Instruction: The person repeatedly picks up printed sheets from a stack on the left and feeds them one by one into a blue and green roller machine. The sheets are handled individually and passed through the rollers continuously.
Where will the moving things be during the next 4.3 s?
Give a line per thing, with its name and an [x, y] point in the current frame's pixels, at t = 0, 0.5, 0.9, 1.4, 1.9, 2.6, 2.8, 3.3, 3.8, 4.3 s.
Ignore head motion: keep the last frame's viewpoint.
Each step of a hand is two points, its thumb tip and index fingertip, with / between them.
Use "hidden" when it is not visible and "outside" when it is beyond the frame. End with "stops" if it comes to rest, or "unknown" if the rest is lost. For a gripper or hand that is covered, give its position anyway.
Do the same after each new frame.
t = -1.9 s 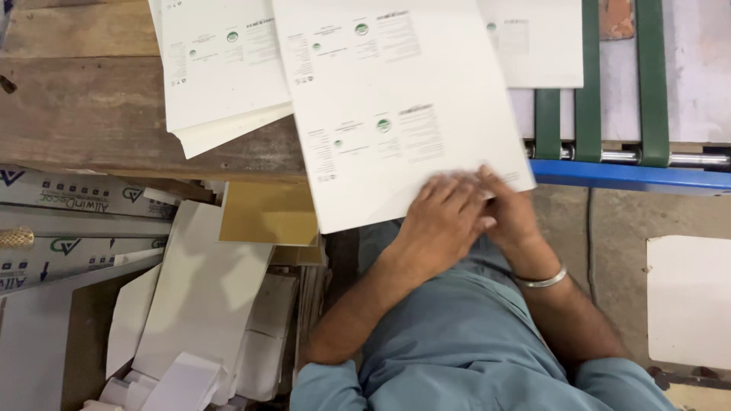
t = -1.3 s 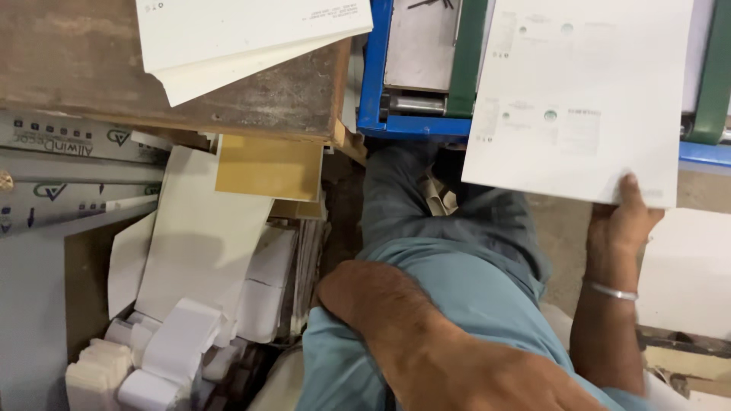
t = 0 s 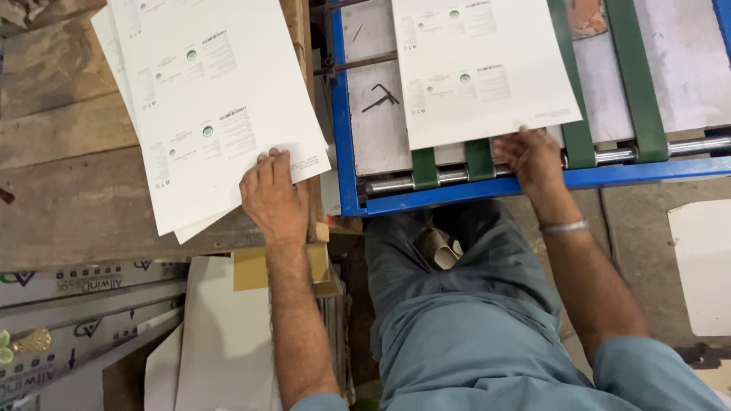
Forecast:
white printed sheet: [480, 40] [486, 12] [486, 12] hidden hidden hidden hidden hidden hidden hidden
white printed sheet: [215, 86] [300, 90] [445, 79] [481, 103] [478, 67] [463, 36] [463, 36] hidden hidden hidden
white printed sheet: hidden [213, 93] [213, 93] [213, 93] [217, 97] [309, 124] [359, 97] [499, 92] [482, 93] [472, 57]
white printed sheet: hidden hidden hidden hidden hidden [173, 111] [173, 111] [173, 111] [214, 98] [211, 98]
left hand: [297, 177]/[284, 155] [385, 196]/[377, 168] [325, 173]/[291, 145] [289, 172]/[280, 156] [294, 177]/[284, 158] [424, 214]/[408, 183] [422, 214]/[397, 167] [296, 165]/[288, 148] [292, 169]/[284, 155] [303, 186]/[289, 158]
right hand: [523, 127]/[513, 126] [440, 205]/[423, 184] [547, 140]/[554, 123] [556, 215]/[562, 201] [544, 150]/[527, 150] [428, 212]/[409, 197] [486, 169]/[485, 153] [580, 188]/[593, 171] [553, 188]/[556, 177] [525, 181]/[511, 178]

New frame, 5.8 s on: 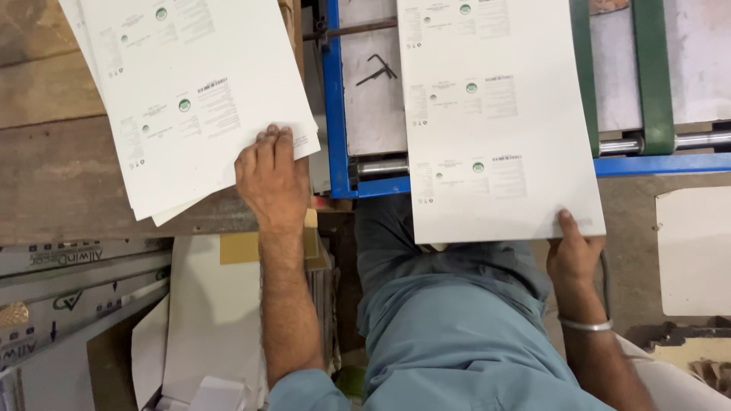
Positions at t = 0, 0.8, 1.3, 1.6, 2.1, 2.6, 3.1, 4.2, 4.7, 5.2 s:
white printed sheet: [497, 91] [494, 38] [529, 21] [529, 21] hidden hidden hidden hidden hidden hidden
white printed sheet: [194, 71] [198, 78] [240, 87] [381, 71] [499, 78] [499, 54] [484, 30] hidden hidden hidden
white printed sheet: hidden hidden hidden [180, 66] [180, 66] [205, 66] [196, 72] [501, 84] [494, 68] [497, 26]
left hand: [297, 150]/[287, 131] [286, 154]/[277, 136] [328, 183]/[323, 145] [422, 192]/[397, 145] [288, 147]/[275, 125] [305, 150]/[287, 134] [274, 145]/[267, 124] [289, 144]/[277, 132] [300, 157]/[286, 144] [306, 157]/[282, 135]
right hand: [562, 212]/[569, 199] [544, 99]/[526, 104] [461, 185]/[442, 169] [487, 153]/[491, 130] [570, 191]/[580, 175] [561, 142]/[569, 129] [504, 170]/[489, 162] [586, 189]/[592, 175] [569, 165]/[575, 152] [529, 147]/[516, 142]

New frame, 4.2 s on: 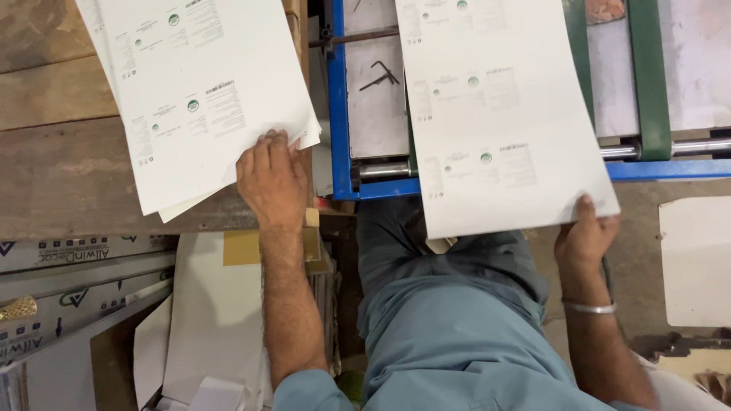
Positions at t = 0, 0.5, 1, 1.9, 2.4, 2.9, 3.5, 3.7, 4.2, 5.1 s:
white printed sheet: [503, 89] [495, 73] [497, 31] [497, 31] hidden hidden hidden hidden hidden hidden
white printed sheet: [200, 69] [200, 69] [206, 80] [411, 84] [500, 88] [496, 47] [490, 27] [490, 27] hidden hidden
white printed sheet: hidden hidden hidden [206, 73] [206, 73] [213, 75] [295, 98] [338, 100] [510, 65] [492, 44]
white printed sheet: hidden hidden hidden hidden hidden hidden [157, 101] [157, 101] [157, 101] [205, 71]
left hand: [293, 144]/[282, 132] [304, 157]/[290, 144] [309, 157]/[287, 136] [381, 177]/[350, 141] [296, 147]/[290, 134] [307, 152]/[297, 136] [404, 196]/[392, 160] [461, 227]/[449, 182] [303, 149]/[293, 125] [313, 161]/[300, 134]
right hand: [586, 197]/[592, 183] [569, 173]/[576, 160] [530, 154]/[518, 148] [535, 151]/[541, 134] [582, 202]/[590, 187] [562, 139]/[560, 129] [460, 198]/[441, 176] [467, 174]/[457, 159] [595, 170]/[602, 155] [545, 151]/[533, 147]

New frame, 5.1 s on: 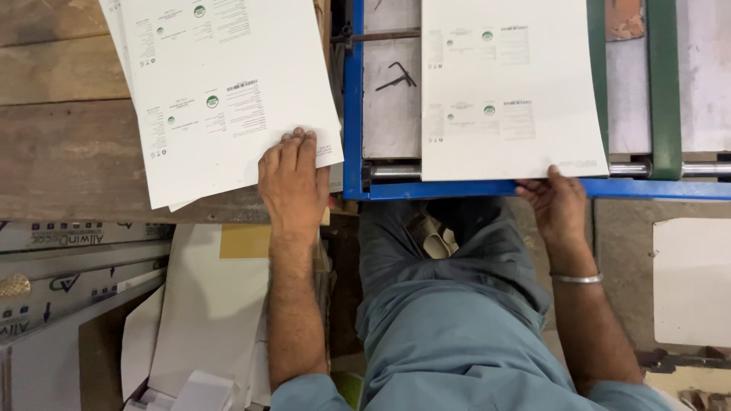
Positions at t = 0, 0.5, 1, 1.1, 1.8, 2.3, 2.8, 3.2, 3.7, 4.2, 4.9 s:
white printed sheet: [226, 69] [327, 112] [485, 86] [523, 78] [513, 93] [514, 55] [512, 36] [512, 36] hidden hidden hidden
white printed sheet: hidden [230, 56] [230, 56] [230, 56] [227, 68] [228, 61] [232, 66] [354, 111] [533, 89] [515, 80] [496, 49]
white printed sheet: hidden hidden hidden hidden hidden hidden hidden [178, 86] [178, 86] [226, 68] [272, 92]
left hand: [323, 164]/[312, 136] [441, 213]/[438, 181] [353, 158]/[322, 121] [332, 147]/[310, 110] [313, 152]/[308, 135] [320, 149]/[302, 125] [299, 156]/[298, 128] [465, 238]/[458, 198] [316, 151]/[292, 124] [317, 155]/[302, 134] [360, 182]/[355, 167]
right hand: [554, 167]/[542, 163] [466, 206]/[451, 183] [581, 171]/[589, 152] [599, 181]/[612, 165] [583, 206]/[593, 190] [579, 140]/[578, 129] [523, 187]/[508, 176] [473, 203]/[466, 180] [595, 208]/[608, 190] [570, 191]/[584, 176] [494, 206]/[476, 190]

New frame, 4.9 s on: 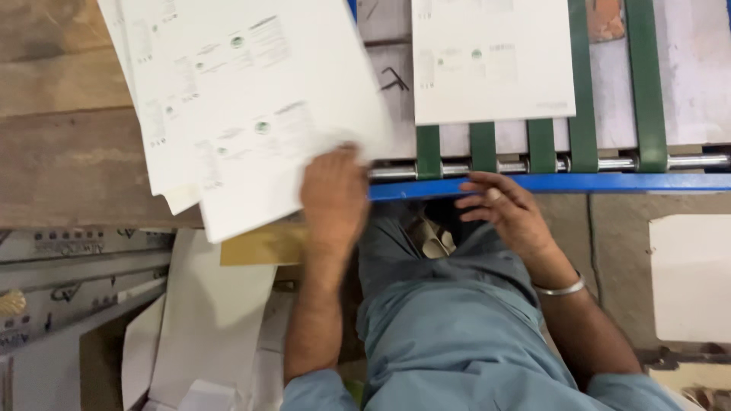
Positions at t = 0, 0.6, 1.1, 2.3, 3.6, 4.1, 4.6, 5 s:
white printed sheet: [274, 80] [481, 81] [513, 104] [511, 19] hidden hidden hidden hidden
white printed sheet: hidden [230, 55] [230, 55] [236, 36] [434, 8] [510, 23] outside outside
white printed sheet: hidden hidden hidden hidden [229, 35] [229, 35] [302, 52] [474, 64]
left hand: [361, 171]/[355, 156] [363, 162]/[330, 123] [318, 139]/[310, 120] [318, 141]/[311, 119] [384, 151]/[358, 118] [306, 146]/[306, 130] [372, 162]/[368, 136] [371, 151]/[347, 117]
right hand: [493, 194]/[475, 179] [572, 170]/[584, 149] [571, 229]/[579, 216] [570, 85]/[590, 70] [530, 114]/[533, 115] [569, 120]/[582, 116] [470, 160]/[456, 146] [560, 140]/[571, 120]

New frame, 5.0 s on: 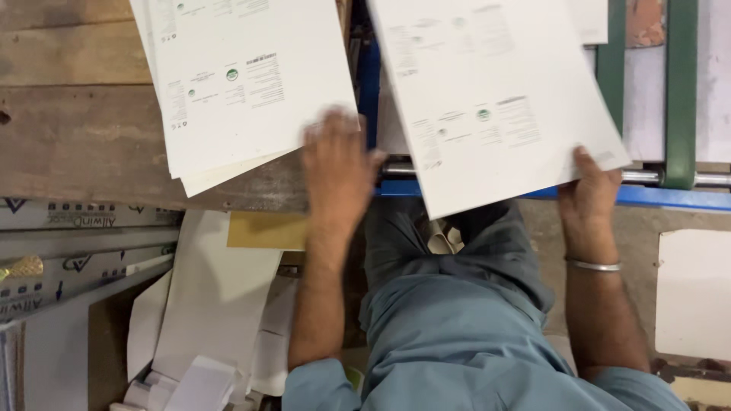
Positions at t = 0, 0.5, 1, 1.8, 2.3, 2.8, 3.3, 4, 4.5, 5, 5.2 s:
white printed sheet: [491, 69] [523, 108] [528, 62] [529, 39] [529, 39] hidden hidden hidden hidden hidden hidden
white printed sheet: [249, 51] [249, 51] [250, 53] [356, 97] [555, 71] [519, 106] [521, 52] [527, 10] hidden hidden hidden
white printed sheet: hidden hidden hidden [229, 82] [229, 82] [229, 82] [243, 67] [385, 160] [535, 70] [532, 126] [537, 103]
white printed sheet: hidden hidden hidden hidden hidden hidden hidden [170, 45] [170, 45] [238, 32] [241, 44]
left hand: [382, 155]/[360, 119] [340, 139]/[330, 122] [326, 134]/[320, 110] [460, 219]/[455, 181] [329, 123]/[310, 94] [321, 125]/[310, 105] [327, 130]/[312, 107] [419, 192]/[420, 169] [337, 127]/[304, 90] [327, 134]/[311, 107] [327, 136]/[313, 108]
right hand: [575, 152]/[587, 131] [577, 232]/[586, 219] [572, 161]/[571, 150] [471, 188]/[462, 169] [611, 178]/[627, 164] [575, 224]/[583, 212] [575, 164]/[561, 159] [466, 201]/[449, 181] [591, 178]/[602, 161] [575, 250]/[578, 238] [578, 210]/[580, 199]

